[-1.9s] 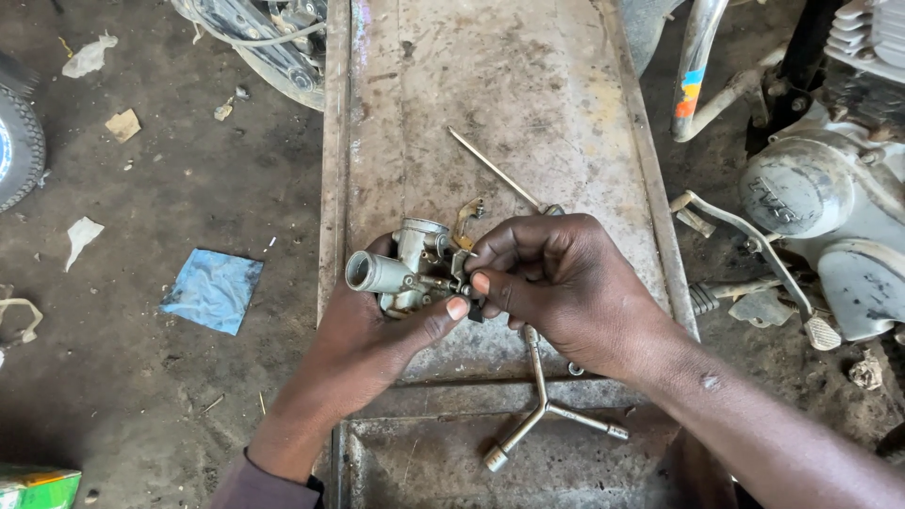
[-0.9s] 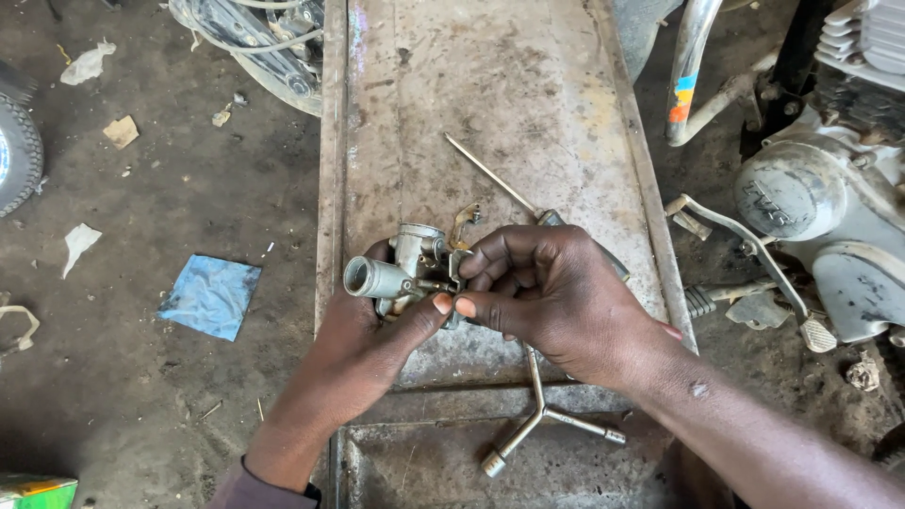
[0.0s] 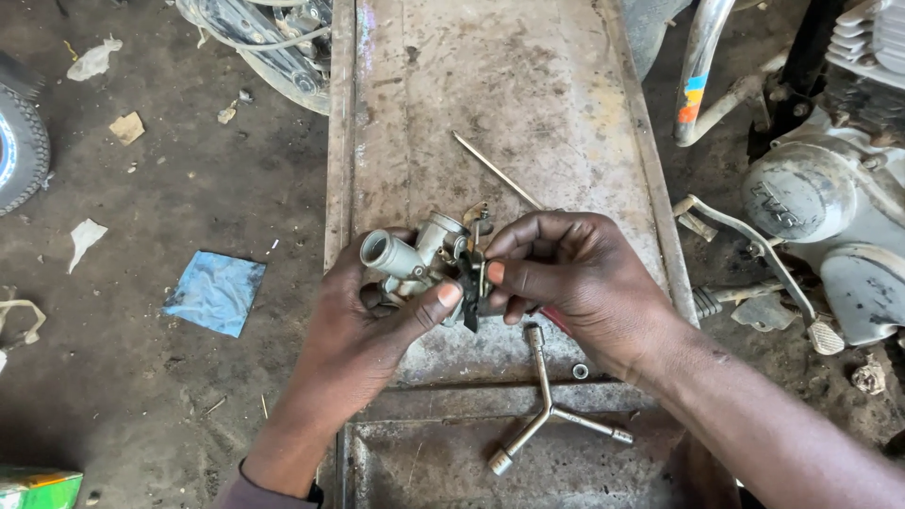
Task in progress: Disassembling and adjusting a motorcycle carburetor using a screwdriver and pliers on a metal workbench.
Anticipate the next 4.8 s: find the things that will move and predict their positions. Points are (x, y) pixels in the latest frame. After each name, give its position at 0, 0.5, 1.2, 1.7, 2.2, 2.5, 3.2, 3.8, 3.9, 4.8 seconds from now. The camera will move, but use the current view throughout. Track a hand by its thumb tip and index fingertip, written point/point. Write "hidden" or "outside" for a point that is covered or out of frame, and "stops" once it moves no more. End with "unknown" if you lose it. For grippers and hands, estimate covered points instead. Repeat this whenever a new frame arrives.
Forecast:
silver carburetor body: (421, 267) (417, 269) (413, 275) (412, 276) (413, 279) (412, 283) (415, 294) stops
small metal choke lever plate: (479, 264) (490, 243) (486, 251) (474, 266) (457, 274) (451, 269) (448, 295) (452, 301) stops
left hand: (453, 288)/(429, 249) (419, 283)/(410, 234) (411, 326)/(397, 242) (387, 334)/(398, 216) (453, 316)/(400, 220) (460, 324)/(414, 224) (480, 339)/(444, 235) (482, 349)/(437, 242) (484, 350)/(437, 237) (483, 346)/(429, 240)
right hand: (484, 275)/(489, 261) (499, 257)/(501, 240) (492, 265)/(497, 253) (479, 283)/(485, 266) (464, 292)/(467, 289) (461, 295)/(462, 296) (461, 308)/(451, 299) (461, 310)/(450, 305) (461, 313)/(447, 302) (457, 310)/(456, 281)

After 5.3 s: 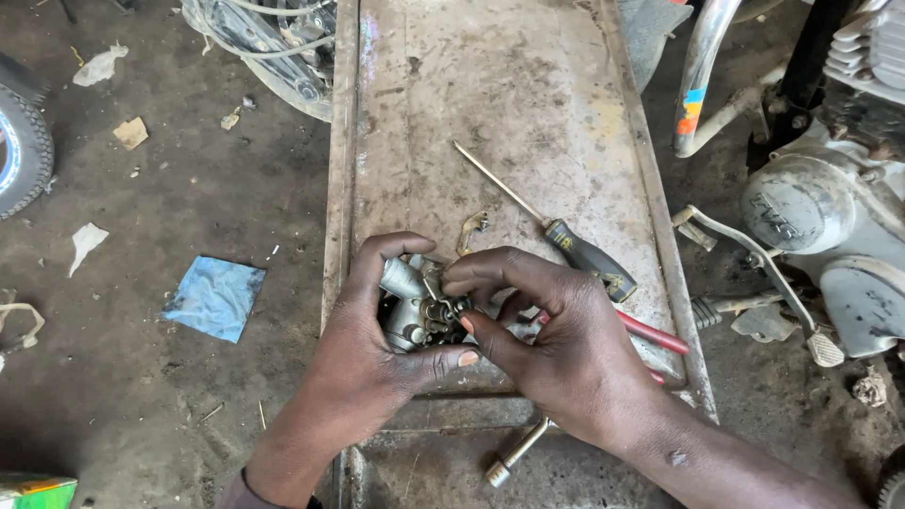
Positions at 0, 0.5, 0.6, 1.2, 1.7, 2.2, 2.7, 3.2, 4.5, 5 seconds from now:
left hand: (481, 356)/(434, 248) (475, 352)/(438, 249) (475, 349)/(440, 251) (475, 352)/(440, 256) (479, 345)/(447, 294) (483, 348)/(463, 288) (484, 342)/(462, 285) (488, 342)/(463, 281) (464, 344)/(473, 271) (462, 344)/(469, 265)
right hand: (462, 318)/(444, 283) (466, 325)/(437, 288) (467, 324)/(434, 294) (460, 309)/(441, 291) (466, 315)/(445, 315) (463, 315)/(457, 318) (463, 306)/(455, 304) stops

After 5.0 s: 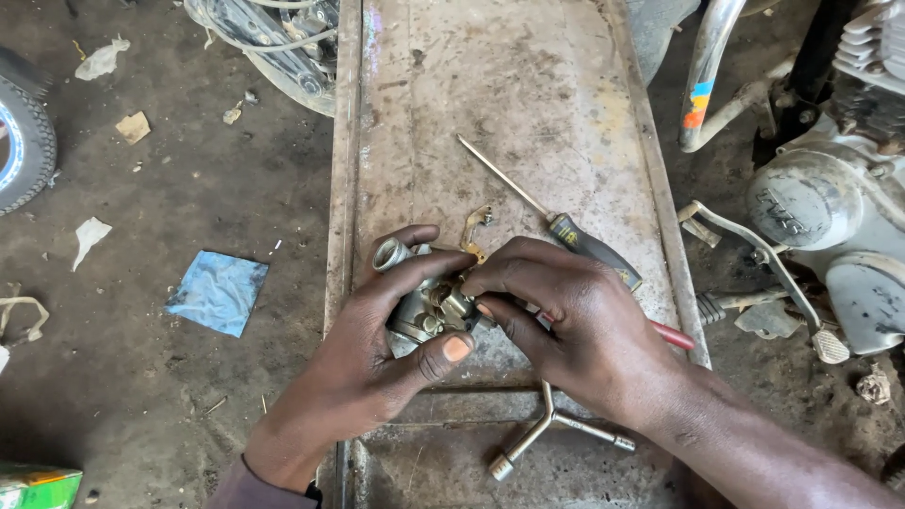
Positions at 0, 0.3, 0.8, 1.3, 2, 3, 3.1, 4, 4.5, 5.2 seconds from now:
silver carburetor body: (417, 303) (419, 304) (421, 305) (423, 307) (423, 307) (424, 307) (424, 309) (427, 312) (437, 306) (388, 295)
small metal choke lever plate: (454, 305) (454, 307) (455, 308) (456, 311) (452, 309) (454, 310) (454, 311) (461, 306) (464, 310) (399, 298)
red-handled pliers: (667, 334) (667, 334) (667, 334) (667, 334) (667, 334) (667, 334) (667, 334) (667, 334) (667, 334) (542, 303)
left hand: (466, 338)/(472, 259) (469, 338)/(475, 257) (477, 344)/(477, 260) (488, 355)/(476, 259) (484, 354)/(477, 260) (471, 345)/(483, 258) (474, 345)/(481, 259) (485, 356)/(482, 265) (491, 343)/(477, 281) (419, 333)/(412, 281)
right hand: (477, 300)/(461, 295) (478, 305)/(461, 294) (474, 309)/(463, 295) (472, 308)/(466, 300) (471, 311)/(466, 296) (474, 316)/(487, 308) (472, 315)/(489, 313) (468, 327)/(493, 298) (510, 276)/(530, 277) (552, 316)/(567, 299)

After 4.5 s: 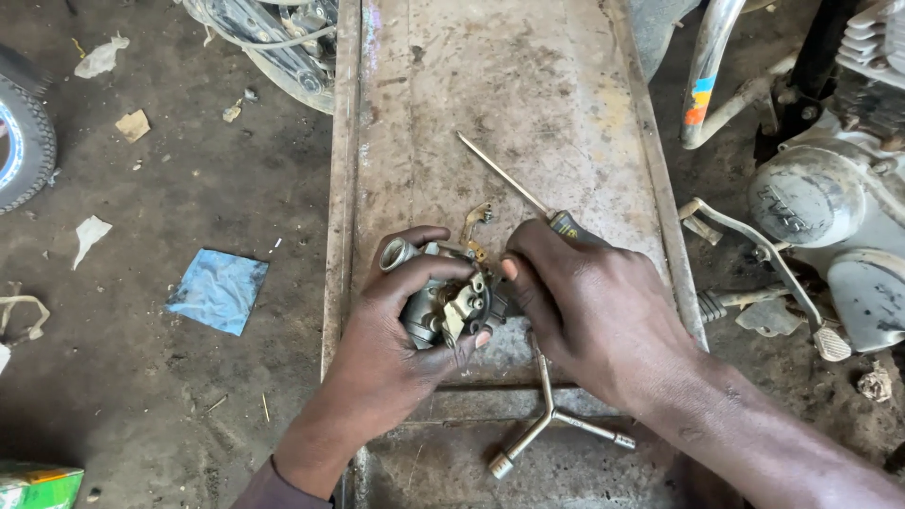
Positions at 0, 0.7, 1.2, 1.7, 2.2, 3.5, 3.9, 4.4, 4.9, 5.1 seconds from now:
silver carburetor body: (436, 303) (386, 292) (410, 269) (405, 268) (411, 264) (422, 268) stops
small metal choke lever plate: (462, 307) (397, 295) (430, 272) (421, 270) (434, 267) (445, 279) (446, 280) (446, 278) (445, 273) (443, 270)
red-handled pliers: (506, 298) (538, 299) (542, 299) (544, 315) (539, 305) (621, 324) stops
left hand: (489, 339)/(475, 277) (417, 329)/(410, 277) (444, 314)/(437, 260) (448, 306)/(429, 253) (443, 302)/(443, 257) (453, 306)/(440, 272) (450, 306)/(434, 279) (436, 304)/(442, 277) (439, 303)/(432, 278) (438, 299)/(429, 277)
right hand: (508, 272)/(529, 273) (550, 313)/(566, 296) (551, 338)/(556, 302) (538, 322)/(514, 275) (549, 331)/(541, 280) (473, 296)/(472, 287) (469, 300)/(466, 292) (471, 303)/(478, 299) (458, 293)/(484, 298) (452, 286)/(485, 306)

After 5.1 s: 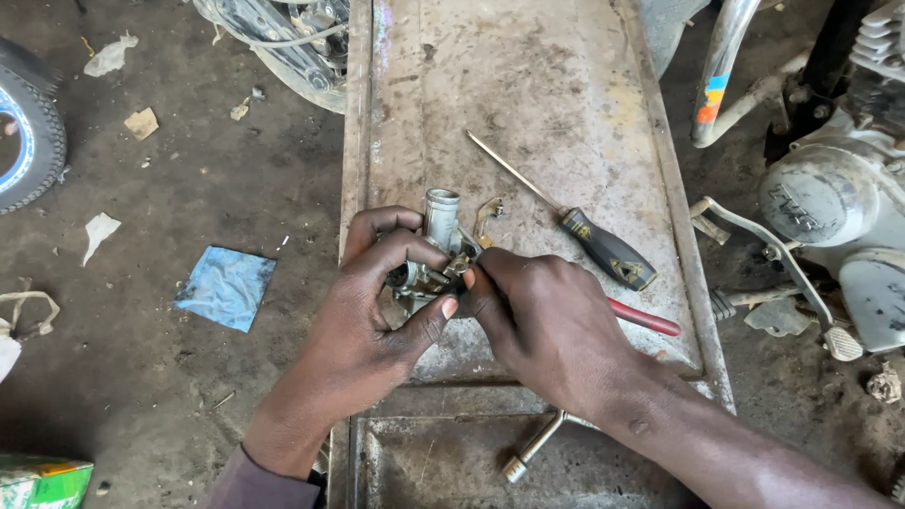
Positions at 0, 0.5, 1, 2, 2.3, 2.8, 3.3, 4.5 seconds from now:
small metal choke lever plate: (457, 266) (461, 265) (460, 265) (460, 265) (459, 265) (459, 266) (449, 267) (409, 229)
red-handled pliers: (632, 315) (632, 315) (632, 315) (632, 315) (632, 315) (632, 315) (533, 301) (531, 315)
left hand: (453, 294)/(444, 273) (455, 295)/(448, 271) (452, 295)/(447, 268) (448, 306)/(447, 268) (450, 305)/(445, 267) (450, 308)/(446, 269) (450, 306)/(429, 271) (421, 279)/(406, 203)
right hand: (465, 282)/(497, 303) (476, 297)/(495, 288) (473, 293)/(494, 283) (477, 293)/(498, 293) (474, 291)/(499, 288) (483, 312)/(499, 300) (540, 297)/(555, 285) (552, 333)/(557, 321)

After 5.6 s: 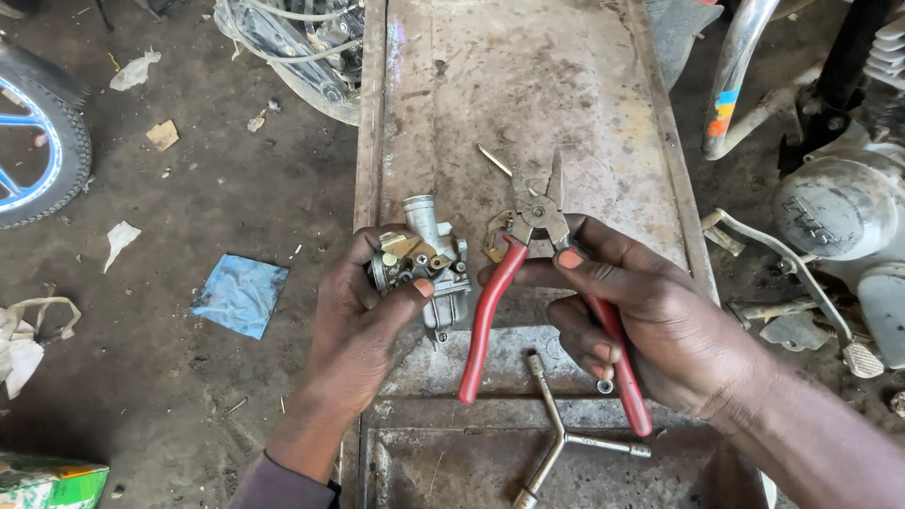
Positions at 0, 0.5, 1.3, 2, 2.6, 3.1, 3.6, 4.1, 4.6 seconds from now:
silver carburetor body: (427, 270) (388, 254) (414, 259) stops
small metal choke lever plate: (409, 249) (398, 242) (429, 256) (434, 260) (434, 262) (432, 263) (429, 256) stops
red-handled pliers: (546, 276) (561, 312) (543, 301) (554, 290) (554, 287) (550, 292) (548, 311) (545, 290) (543, 321)
left hand: (432, 285)/(417, 244) (410, 270)/(387, 235) (449, 286)/(423, 252) (452, 287)/(432, 248) (453, 290)/(434, 215) (447, 289)/(438, 212) (444, 288)/(428, 239) (441, 290)/(427, 240) (441, 297)/(434, 239)
right hand: (563, 266)/(579, 255) (529, 330)/(546, 333) (556, 360)/(584, 369) (633, 347)/(602, 318) (648, 331)/(583, 299) (638, 335)/(597, 318) (614, 369)/(583, 348) (610, 326)/(577, 302) (573, 382)/(562, 376)

